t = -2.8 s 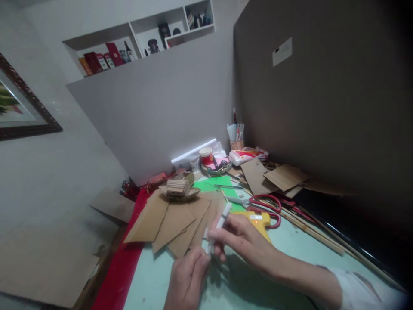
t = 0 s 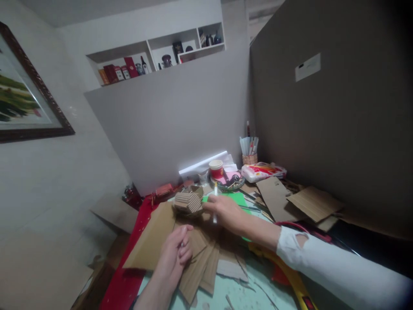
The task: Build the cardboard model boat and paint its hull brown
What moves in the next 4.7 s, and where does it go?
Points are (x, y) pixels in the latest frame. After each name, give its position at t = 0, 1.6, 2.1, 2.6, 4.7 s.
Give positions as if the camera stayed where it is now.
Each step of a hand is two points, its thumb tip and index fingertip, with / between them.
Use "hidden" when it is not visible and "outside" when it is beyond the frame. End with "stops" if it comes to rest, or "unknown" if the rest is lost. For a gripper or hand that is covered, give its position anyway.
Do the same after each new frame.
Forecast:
white marker with yellow-brown tip: (215, 203) hidden hidden (241, 274) hidden
cardboard model boat with corrugated top: (190, 203) (193, 281) (203, 282) (204, 284) (199, 270)
left hand: (185, 226)/(191, 228) (171, 258)/(183, 256) (176, 259)/(189, 257) (179, 262)/(191, 261) (181, 262)/(185, 259)

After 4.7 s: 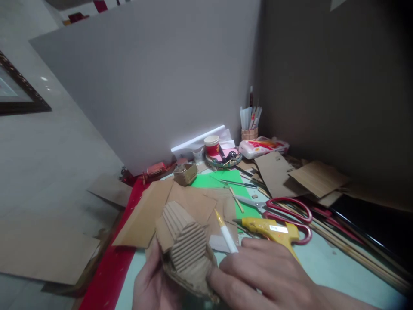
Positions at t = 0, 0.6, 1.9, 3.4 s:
white marker with yellow-brown tip: hidden (240, 216) (259, 235) (231, 252)
small white marker cap: hidden (185, 262) (192, 260) (202, 279)
cardboard model boat with corrugated top: (186, 252) (214, 195) stops
left hand: (165, 246)/(169, 242) (194, 257)/(189, 247) (199, 261)/(203, 266) (207, 281)/(210, 296)

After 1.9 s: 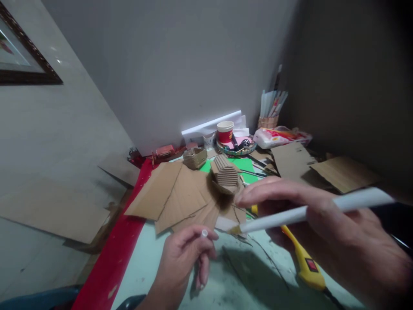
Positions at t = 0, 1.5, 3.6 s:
white marker with yellow-brown tip: (310, 212) (249, 231) hidden
small white marker cap: (205, 234) (214, 252) outside
left hand: (211, 236)/(215, 241) (219, 254)/(221, 268) (274, 237)/(248, 254)
right hand: (288, 196)/(250, 205) (236, 219)/(237, 253) outside/(377, 129)

